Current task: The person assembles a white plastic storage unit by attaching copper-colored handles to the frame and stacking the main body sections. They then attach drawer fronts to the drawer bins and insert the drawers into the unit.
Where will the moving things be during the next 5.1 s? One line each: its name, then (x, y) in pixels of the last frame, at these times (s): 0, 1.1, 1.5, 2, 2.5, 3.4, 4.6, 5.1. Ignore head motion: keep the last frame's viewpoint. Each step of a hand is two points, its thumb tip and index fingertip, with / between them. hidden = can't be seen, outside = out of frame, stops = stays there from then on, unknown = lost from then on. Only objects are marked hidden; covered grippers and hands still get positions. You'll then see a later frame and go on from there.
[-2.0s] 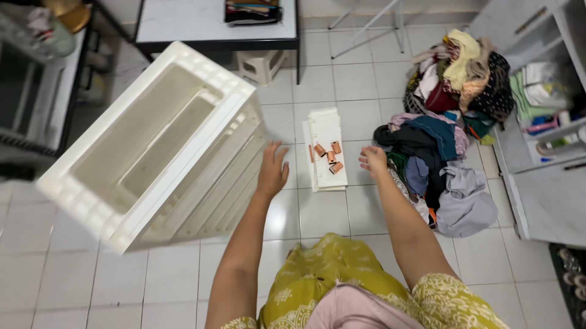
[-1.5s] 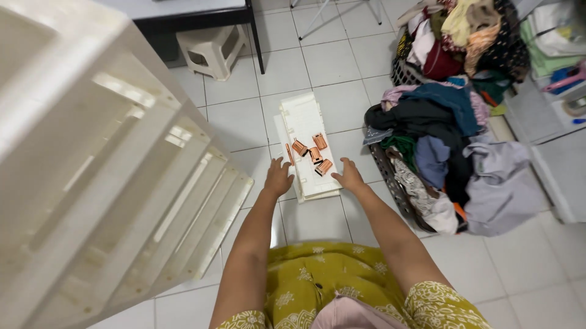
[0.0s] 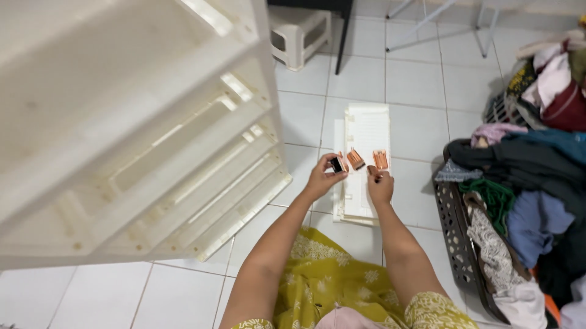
copper-colored leg: (374, 172) hidden hidden outside outside outside outside outside
copper-colored leg: (338, 164) hidden outside outside outside outside outside outside
left hand: (345, 174)/(338, 157) outside outside outside outside outside outside outside
right hand: (370, 173)/(377, 172) outside outside outside outside outside outside outside

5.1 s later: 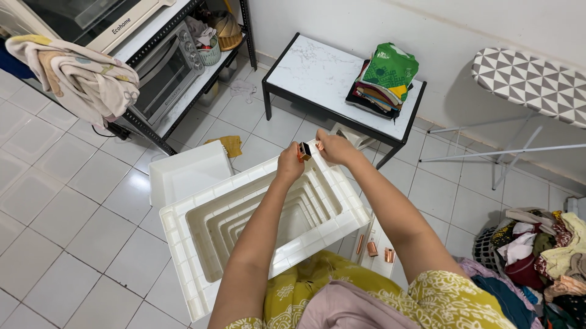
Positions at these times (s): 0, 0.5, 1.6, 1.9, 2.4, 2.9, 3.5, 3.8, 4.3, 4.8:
white plastic storage unit frame: (266, 224) (266, 224) (264, 212) (261, 214) (258, 217) (259, 212) (262, 215) (235, 191) stops
copper-colored leg: (304, 151) (305, 145) (369, 198) (366, 199) (363, 200) (363, 198) (368, 203) (355, 198) stops
left hand: (301, 159)/(298, 152) (319, 148)/(306, 144) (342, 215)/(328, 188) (340, 227)/(329, 195) (337, 226)/(329, 199) (335, 226)/(330, 201) (333, 227)/(327, 196) (335, 213)/(322, 192) (384, 269)/(383, 263) (352, 260)/(355, 248)
right hand: (322, 148)/(322, 139) (329, 157)/(328, 146) (364, 182)/(373, 183) (362, 183)/(374, 180) (357, 189)/(368, 182) (357, 190)/(368, 183) (366, 194)/(375, 185) (408, 237)/(409, 234) (414, 273)/(427, 267) (381, 267)/(388, 261)

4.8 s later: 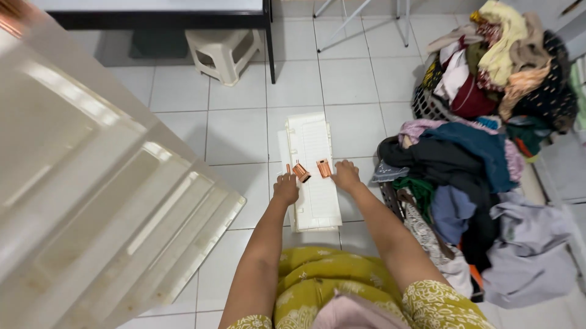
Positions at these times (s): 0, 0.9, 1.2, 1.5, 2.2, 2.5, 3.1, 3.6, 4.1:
copper-colored leg: (324, 168) (317, 160) (314, 149) (314, 106) hidden hidden hidden hidden outside
copper-colored leg: (301, 173) (298, 160) (289, 152) (275, 124) hidden hidden hidden outside outside
left hand: (297, 191)/(293, 175) (310, 165)/(294, 149) (280, 146)/(297, 141) (252, 127)/(291, 130) outside/(73, 113) outside outside outside outside
right hand: (332, 178)/(337, 167) (317, 166)/(322, 155) (316, 152)/(319, 142) (315, 123)/(313, 113) (140, 5)/(129, 5) outside outside outside outside

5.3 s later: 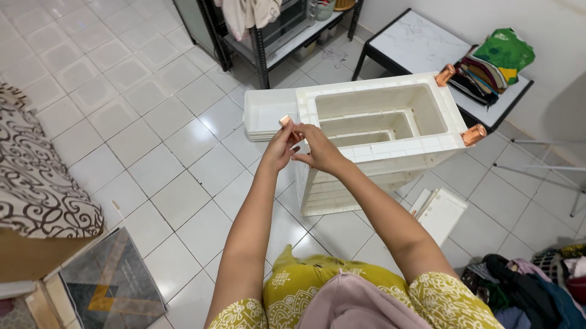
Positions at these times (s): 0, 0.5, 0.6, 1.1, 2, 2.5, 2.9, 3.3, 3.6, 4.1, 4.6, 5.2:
white plastic storage unit frame: (375, 137) (375, 137) (375, 137) (375, 137) (375, 137) (375, 137) (378, 130) (381, 132) (388, 127) (351, 143) (340, 141) (301, 136)
copper-colored leg: (289, 127) (310, 77) (304, 80) (295, 85) (297, 75) (310, 72) stops
left hand: (288, 121)/(297, 128) (295, 105)/(291, 100) (298, 110)/(291, 100) (303, 113)/(293, 95) (304, 112)/(300, 98) (294, 130)/(292, 125) (310, 187)/(303, 164) (318, 171)/(306, 153) (299, 152)/(298, 150) (242, 165)/(253, 168) (263, 143)/(267, 143) (304, 108)/(301, 111)
right hand: (295, 159)/(298, 131) (314, 85)/(312, 78) (309, 87)/(308, 81) (295, 98)/(299, 90) (297, 97)/(301, 92) (323, 126)/(333, 127) (316, 137)/(329, 151) (313, 127)/(327, 135) (353, 105)/(360, 107) (417, 74)/(413, 80) (465, 97)/(453, 99) (472, 159)/(470, 163)

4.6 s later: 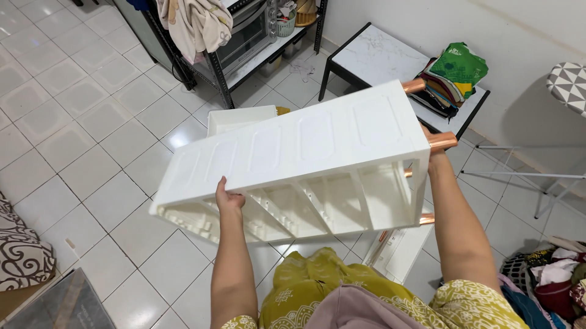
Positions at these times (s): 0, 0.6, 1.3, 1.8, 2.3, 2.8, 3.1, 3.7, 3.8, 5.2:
white plastic storage unit frame: (302, 169) (261, 168) (286, 153) (333, 170) (317, 141) (333, 138) (344, 127) (361, 105) (361, 103) (378, 128)
left hand: (223, 176)/(229, 175) (261, 140)/(260, 142) (275, 125)/(274, 111) (319, 130)/(322, 128) (236, 81)/(261, 74) (312, 71)/(317, 71) (338, 61)/(342, 64) (388, 64)/(390, 67) (388, 68)/(390, 72) (315, 108)/(287, 125)
right hand: (416, 125)/(406, 126) (432, 180)/(431, 184) (256, 141)/(264, 97) (306, 126)/(305, 118) (363, 122)/(370, 107) (389, 134)/(402, 121) (400, 137)/(414, 127) (422, 137)/(438, 131) (420, 140)/(436, 135) (469, 156)/(466, 156)

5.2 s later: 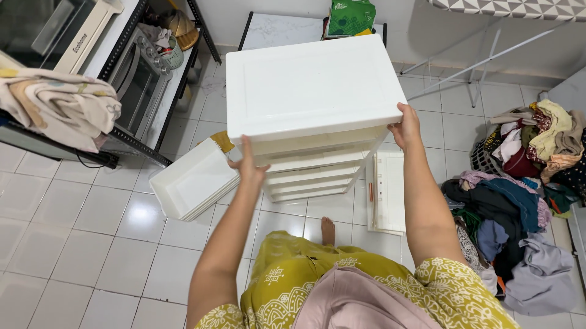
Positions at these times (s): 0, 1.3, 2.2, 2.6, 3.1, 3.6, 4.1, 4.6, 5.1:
white plastic storage unit frame: (313, 114) (311, 109) (311, 139) stops
stack of white drawer bins: (194, 180) (194, 180) (194, 180) (194, 180) (194, 180) (194, 180) (194, 195) (197, 201) (197, 204)
left hand: (245, 138)/(229, 164) (232, 98)/(226, 93) (219, 122)/(209, 120) (190, 177)/(189, 179) (174, 219)/(174, 221) (176, 221)/(163, 226) (178, 220)/(179, 221) (166, 221)/(163, 220) (169, 224)/(170, 229)
right hand: (401, 104)/(398, 103) (388, 125)/(392, 119) (412, 106)/(398, 99) (327, 148)/(323, 156) (242, 189)/(249, 191) (241, 184)/(246, 173) (237, 176)/(240, 165) (244, 162)/(246, 160) (245, 173)/(249, 170)

